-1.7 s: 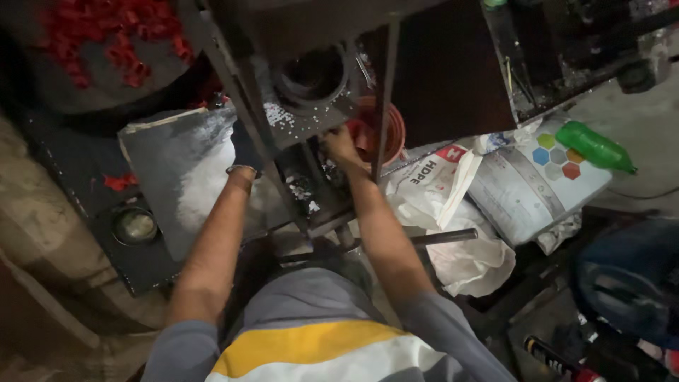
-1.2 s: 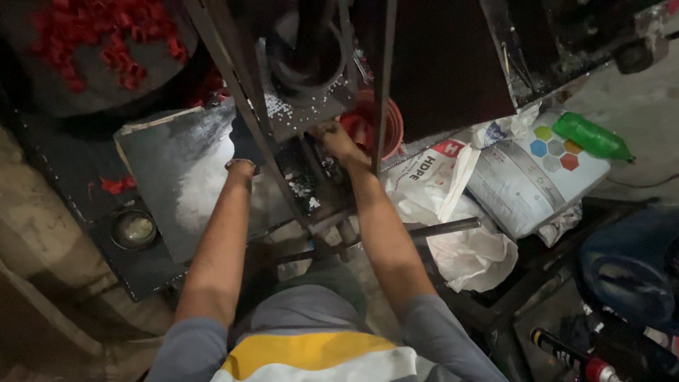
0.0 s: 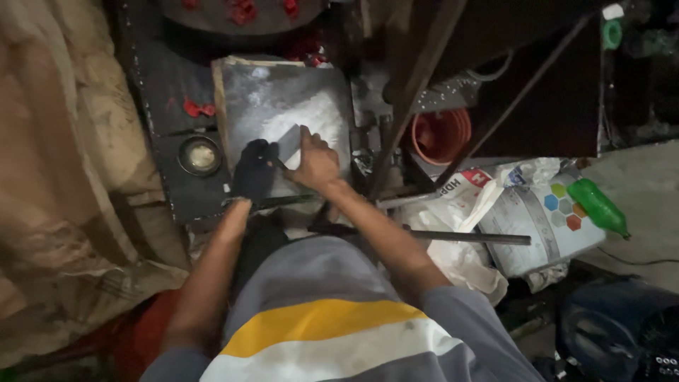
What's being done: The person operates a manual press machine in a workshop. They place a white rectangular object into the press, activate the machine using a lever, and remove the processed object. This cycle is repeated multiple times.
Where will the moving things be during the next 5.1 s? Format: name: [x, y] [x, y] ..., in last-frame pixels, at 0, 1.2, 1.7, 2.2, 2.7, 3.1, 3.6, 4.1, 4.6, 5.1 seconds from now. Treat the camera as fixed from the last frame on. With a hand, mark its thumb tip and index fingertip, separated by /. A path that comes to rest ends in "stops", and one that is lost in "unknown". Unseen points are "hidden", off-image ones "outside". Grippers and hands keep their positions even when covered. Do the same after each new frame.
metal mold half with guide pins: [282, 142] [282, 126] [282, 129] [278, 138] [279, 140] [279, 140] [279, 140] [279, 140] [281, 138] [280, 133]
metal mold half with cavity: [294, 156] [296, 148] [291, 150] [316, 172] [313, 168] [314, 167] [316, 172] [316, 169] [317, 170] [306, 162]
red molded plastic part: hidden hidden hidden [312, 168] [314, 168] [315, 168] [315, 172] [297, 73] hidden hidden
left hand: [272, 152]/[265, 148] [284, 148]/[289, 110] [276, 101]/[260, 107] [254, 106]/[254, 106] [322, 196]/[299, 171] [323, 188]/[301, 165] [326, 188]/[300, 164] [263, 181]/[257, 170] [277, 119]/[272, 101] [274, 119]/[270, 101]
right hand: [285, 174]/[306, 126] [287, 170]/[316, 119] [286, 171]/[306, 128] [308, 192]/[339, 156] [325, 177]/[334, 163] [330, 175]/[329, 168] [321, 176]/[325, 171] [324, 104]/[331, 86] [311, 191]/[333, 154] [294, 178]/[319, 132]

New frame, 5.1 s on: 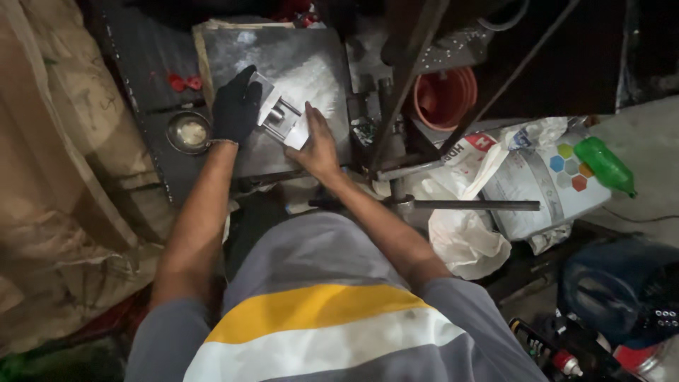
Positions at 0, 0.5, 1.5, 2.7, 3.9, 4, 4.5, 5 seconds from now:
metal mold half with guide pins: [267, 101] [271, 89] [317, 73] hidden hidden hidden hidden [410, 57]
metal mold half with cavity: [297, 132] [289, 106] [328, 92] hidden hidden hidden hidden [406, 65]
metal vise screw with T-bar handle: [419, 204] [419, 204] [419, 204] [419, 204] [414, 205] [427, 192] [420, 195] [428, 203]
left hand: [259, 85]/[254, 66] [300, 123]/[249, 67] [335, 117]/[296, 61] [366, 66]/[364, 44] [346, 214]/[339, 206] [342, 215]/[333, 211] [317, 201]/[309, 193] [382, 124]/[382, 126]
right hand: [286, 150]/[309, 98] [317, 153]/[321, 134] [409, 130]/[413, 123] [408, 131]/[413, 124] [547, 183]/[529, 188] [537, 158]/[527, 167] [486, 154]/[491, 163] outside

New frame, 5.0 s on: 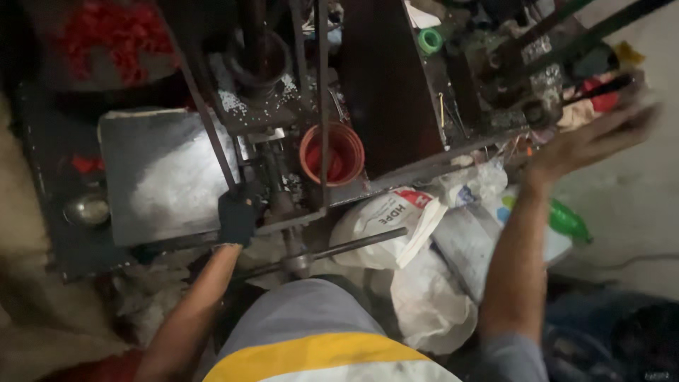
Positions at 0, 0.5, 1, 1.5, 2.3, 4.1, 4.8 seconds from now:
metal vise screw with T-bar handle: [308, 258] [308, 258] [308, 258] [308, 258] [308, 258] [294, 261] [304, 254]
green press lever: [599, 32] [588, 28] [581, 33] [574, 44] [575, 39] hidden hidden
left hand: [253, 188]/[260, 190] [252, 187]/[258, 187] [252, 181]/[257, 182] [251, 182]/[256, 183] [249, 178]/[254, 189] [246, 267]/[246, 266] [203, 251]/[203, 234]
right hand: [614, 120]/[639, 112] [573, 10]/[576, 23] [579, 11]/[578, 30] [590, 11]/[579, 25] [554, 21]/[561, 15] [312, 283]/[303, 289] [215, 253]/[224, 254]

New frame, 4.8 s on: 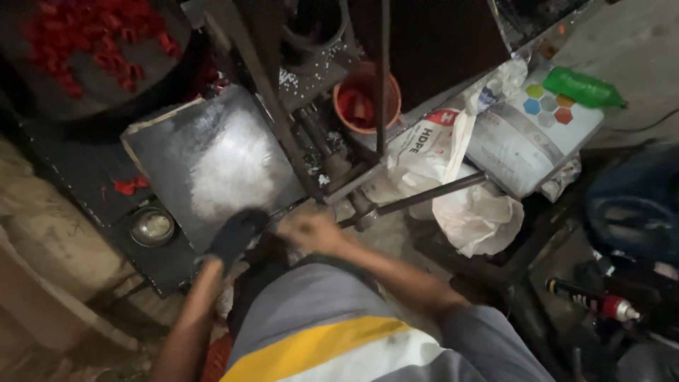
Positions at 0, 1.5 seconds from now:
left hand: [262, 229]/[254, 213] [244, 191]/[193, 171]
right hand: [286, 228]/[293, 228] [272, 198]/[270, 186]

